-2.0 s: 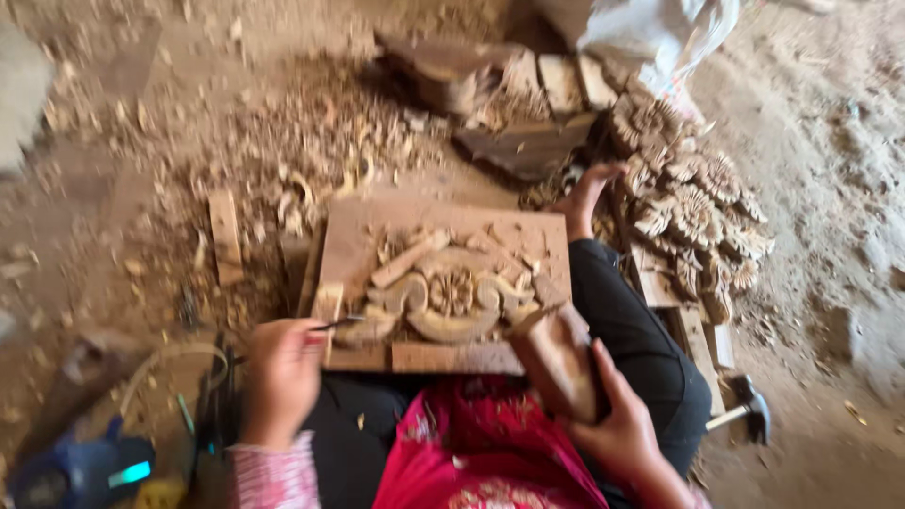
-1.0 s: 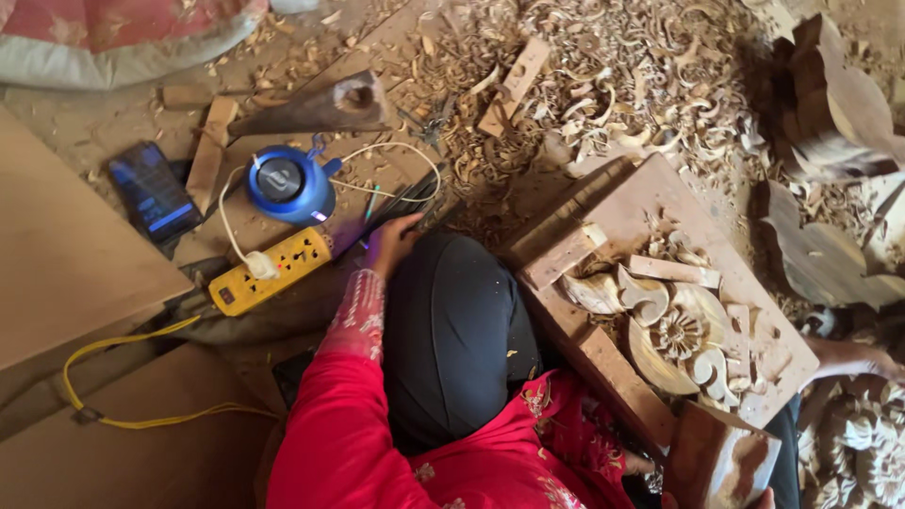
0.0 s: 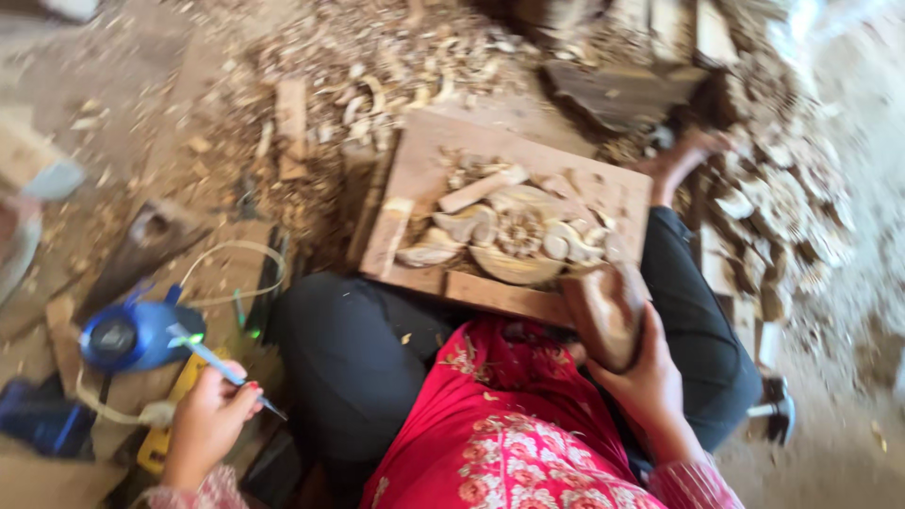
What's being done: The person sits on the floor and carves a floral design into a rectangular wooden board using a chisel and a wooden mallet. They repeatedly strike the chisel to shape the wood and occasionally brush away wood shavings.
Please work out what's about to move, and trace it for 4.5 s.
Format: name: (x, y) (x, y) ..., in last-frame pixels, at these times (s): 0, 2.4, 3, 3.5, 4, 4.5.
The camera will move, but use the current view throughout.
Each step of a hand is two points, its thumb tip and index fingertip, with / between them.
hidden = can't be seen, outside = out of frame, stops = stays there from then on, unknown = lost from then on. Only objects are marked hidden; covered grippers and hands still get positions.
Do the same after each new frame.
wooden block mallet: (608, 314) hidden (723, 370) (712, 360) (705, 369) (721, 366)
thin metal chisel: (231, 375) (401, 223) (447, 214) (566, 184) (578, 192) (510, 321)
left hand: (255, 384)/(247, 377) (407, 231)/(383, 244) (446, 216)/(443, 198) (598, 196)/(578, 189) (614, 206)/(608, 203) (542, 350)/(544, 314)

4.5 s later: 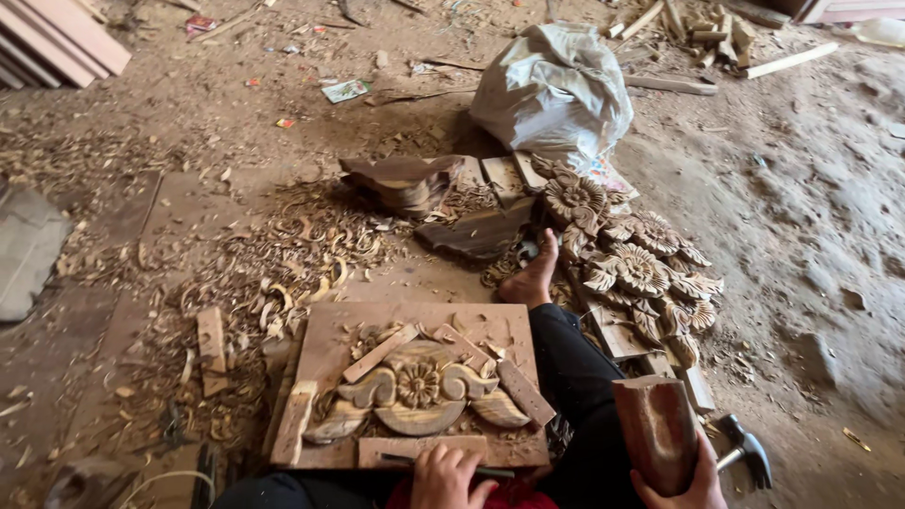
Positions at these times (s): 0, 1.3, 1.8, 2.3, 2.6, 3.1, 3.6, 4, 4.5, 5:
wooden block mallet: (656, 433) (663, 431) (668, 433) (674, 438) (679, 440) (677, 436) (678, 439) (687, 442) (696, 441) (695, 443)
thin metal chisel: (448, 465) (449, 460) (451, 465) (454, 471) (455, 471) (456, 470) (458, 465) (558, 439) (554, 353) (552, 349)
left hand: (489, 485)/(479, 444) (486, 464)/(481, 439) (494, 473)/(485, 446) (496, 476)/(489, 446) (497, 476)/(489, 450) (499, 477)/(489, 455) (507, 482)/(486, 455) (578, 438)/(579, 445) (580, 334)/(582, 347) (571, 327)/(575, 339)
right hand: (638, 474)/(697, 425) (641, 469)/(707, 420) (644, 470)/(707, 428) (652, 478)/(714, 430) (655, 480)/(721, 433) (655, 483)/(722, 436) (655, 482)/(725, 445) (659, 484)/(731, 444) (670, 489)/(740, 447) (672, 493)/(737, 444)

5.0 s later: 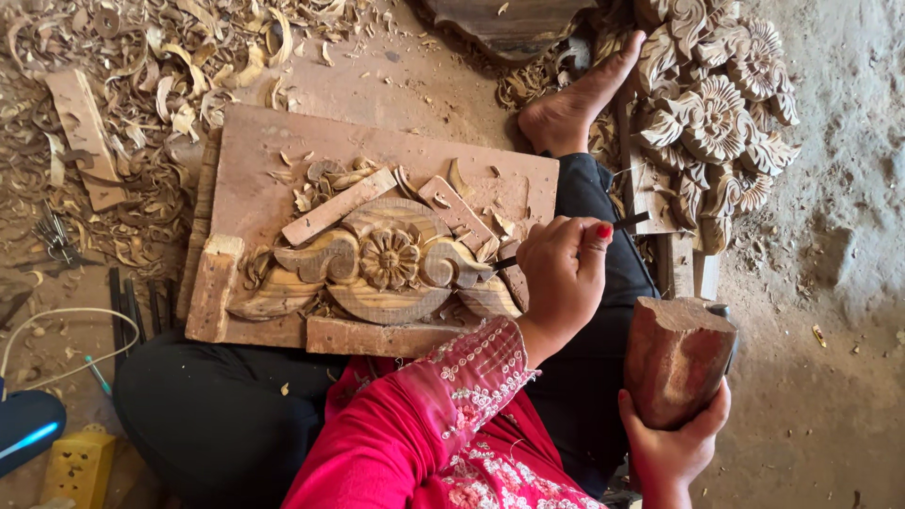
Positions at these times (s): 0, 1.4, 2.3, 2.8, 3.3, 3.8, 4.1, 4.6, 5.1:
wooden block mallet: (677, 361) (779, 323) (772, 270) (727, 338) (676, 363) (742, 382) (720, 386) (656, 370) (757, 387)
thin metal chisel: (566, 243) (571, 253) (556, 247) (555, 280) (559, 288) (560, 291) (558, 294) (553, 296) (544, 291)
left hand: (608, 224)/(603, 236) (628, 248)/(608, 258) (621, 235)/(602, 248) (617, 274)/(594, 279) (620, 293)/(597, 295) (613, 300)/(586, 300) (612, 307)/(582, 304) (602, 308)/(574, 303) (621, 312)/(589, 303)
right hand: (626, 395)/(725, 379) (753, 373)/(828, 312) (732, 317)/(810, 237) (695, 368)/(717, 303) (666, 397)/(676, 338) (707, 410)/(697, 357) (690, 411)/(682, 353) (631, 408)/(702, 353) (729, 430)/(751, 356)

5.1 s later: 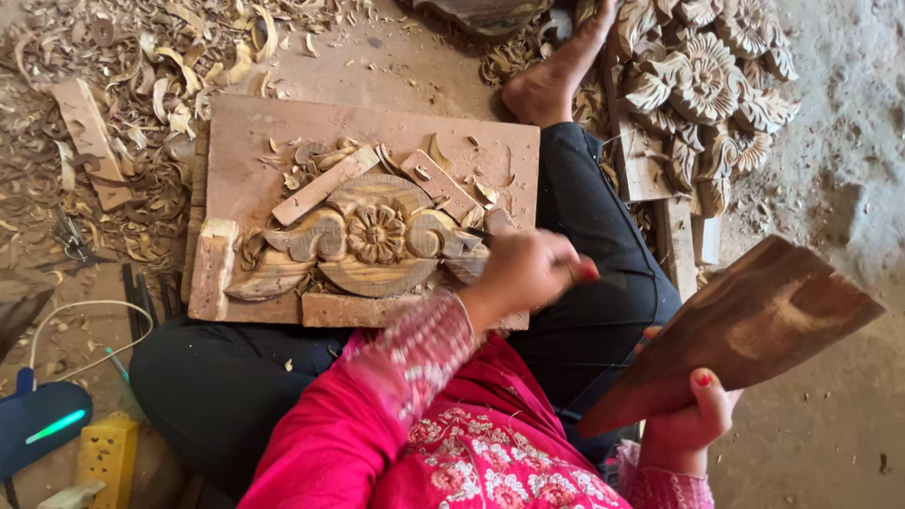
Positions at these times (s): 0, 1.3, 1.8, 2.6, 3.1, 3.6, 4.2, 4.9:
wooden block mallet: (735, 332) (687, 330) (709, 311) (635, 295) (681, 271) (661, 257) (671, 167) (602, 103)
thin metal chisel: (526, 257) (528, 258) (532, 251) (516, 235) (518, 226) (512, 221) (491, 185) (473, 153)
left hand: (599, 270)/(571, 266) (575, 272)/(549, 271) (579, 260)/(554, 260) (572, 249)/(548, 251) (569, 231)/(545, 236) (564, 215)/(543, 224) (549, 168)/(533, 179) (497, 122)/(499, 122)
right hand: (706, 375)/(731, 304) (656, 360)/(658, 299) (677, 345)/(699, 279) (620, 332)/(643, 265) (657, 307)/(667, 249) (642, 272)/(656, 212) (643, 213)/(720, 117) (594, 139)/(639, 30)

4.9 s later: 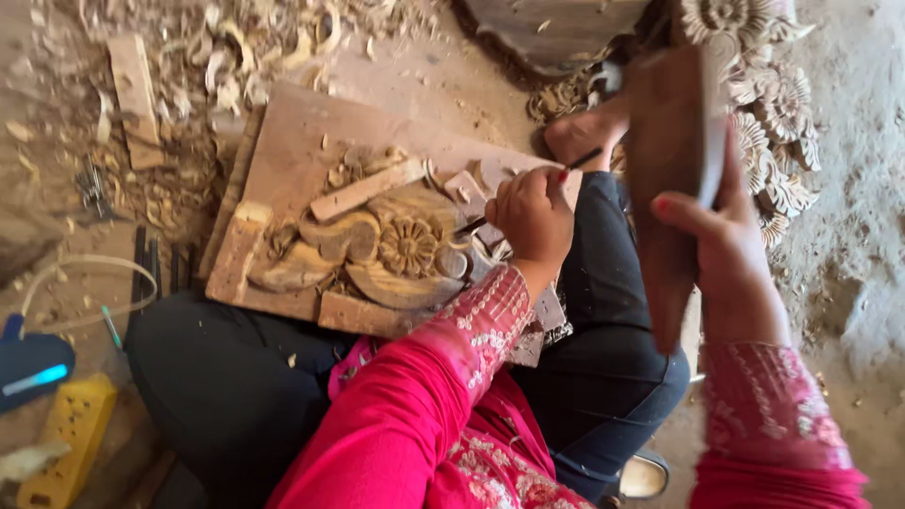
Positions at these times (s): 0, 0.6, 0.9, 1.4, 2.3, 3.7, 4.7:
wooden block mallet: (673, 177) (622, 238) (597, 247) (751, 133) (693, 81) (538, 6) (449, 119)
thin metal chisel: (527, 194) (529, 189) (533, 193) (530, 186) (507, 172) (454, 171) (432, 204)
left hand: (558, 169)/(559, 170) (525, 202)/(527, 197) (510, 221)/(509, 219) (511, 217)/(513, 202) (498, 206)/(489, 195) (474, 202)/(458, 203) (454, 212)/(441, 217)
right hand: (662, 210)/(722, 117) (604, 289)/(668, 214) (586, 301)/(639, 231) (681, 182)/(815, 134) (642, 138)/(746, 69) (529, 73)/outside (495, 152)/(408, 77)

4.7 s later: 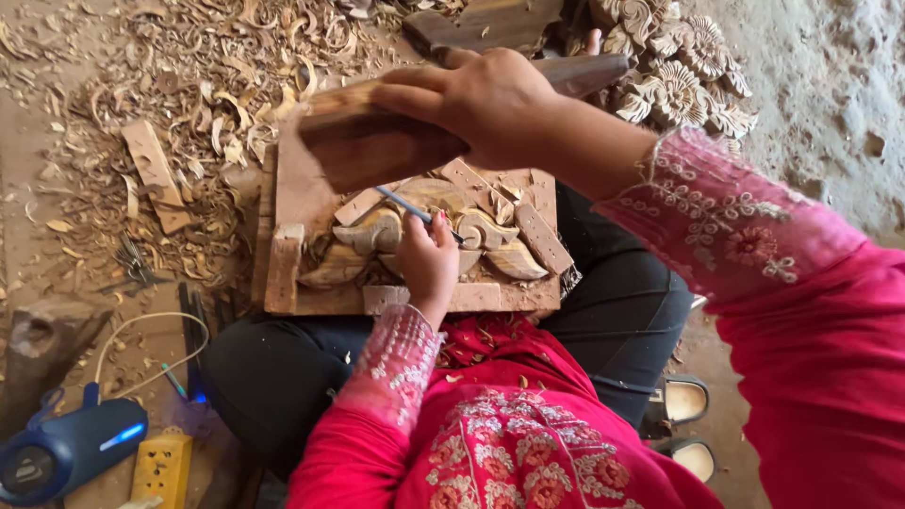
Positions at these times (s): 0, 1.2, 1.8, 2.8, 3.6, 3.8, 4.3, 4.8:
wooden block mallet: (417, 124) (407, 197) (563, 236) (563, 228) (461, 152) (409, 123) (429, 71) (505, 62)
thin metal chisel: (419, 213) (403, 265) (386, 219) (392, 222) (420, 224) (426, 225) (414, 188) (448, 172)
left hand: (439, 215)/(429, 223) (427, 246)/(421, 244) (423, 214)/(415, 214) (429, 215)/(419, 217) (444, 229)/(436, 233) (443, 220)/(430, 222) (445, 205)/(435, 204) (464, 201)/(456, 196)
right hand: (460, 144)/(379, 98) (417, 243)/(316, 252) (568, 284)/(601, 209) (570, 282)/(598, 206) (491, 179)/(449, 145) (460, 153)/(417, 92) (480, 123)/(471, 16) (520, 104)/(550, 16)

